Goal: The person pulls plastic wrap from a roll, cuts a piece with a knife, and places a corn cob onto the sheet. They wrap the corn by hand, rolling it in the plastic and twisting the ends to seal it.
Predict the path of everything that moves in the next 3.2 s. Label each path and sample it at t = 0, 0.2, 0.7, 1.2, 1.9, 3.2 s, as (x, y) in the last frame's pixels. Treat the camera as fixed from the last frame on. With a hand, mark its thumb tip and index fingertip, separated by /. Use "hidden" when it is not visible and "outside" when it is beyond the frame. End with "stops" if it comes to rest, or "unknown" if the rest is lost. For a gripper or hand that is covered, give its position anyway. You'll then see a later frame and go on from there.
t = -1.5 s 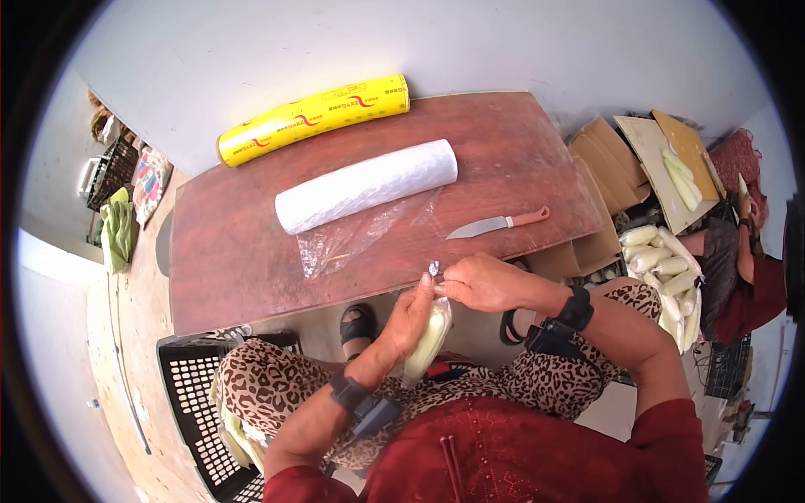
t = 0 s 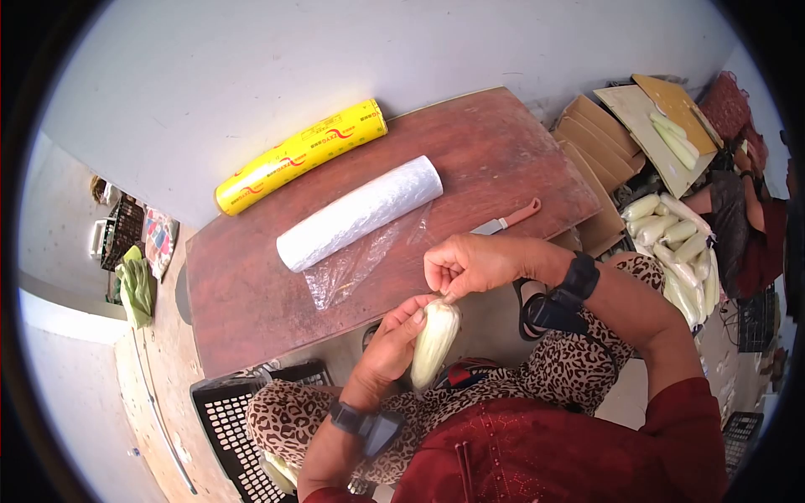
plastic-wrapped corn cob: (434, 345) (432, 345) (427, 333) (428, 341) (421, 311) (414, 322)
left hand: (421, 313)/(442, 298) (423, 315)/(444, 302) (432, 307)/(437, 294) (416, 298)/(439, 293) (428, 295)/(419, 283) (411, 291)/(415, 283)
right hand: (445, 302)/(447, 294) (446, 304)/(446, 294) (447, 290)/(442, 288) (440, 294)/(433, 299) (425, 259)/(423, 246) (430, 280)/(435, 276)

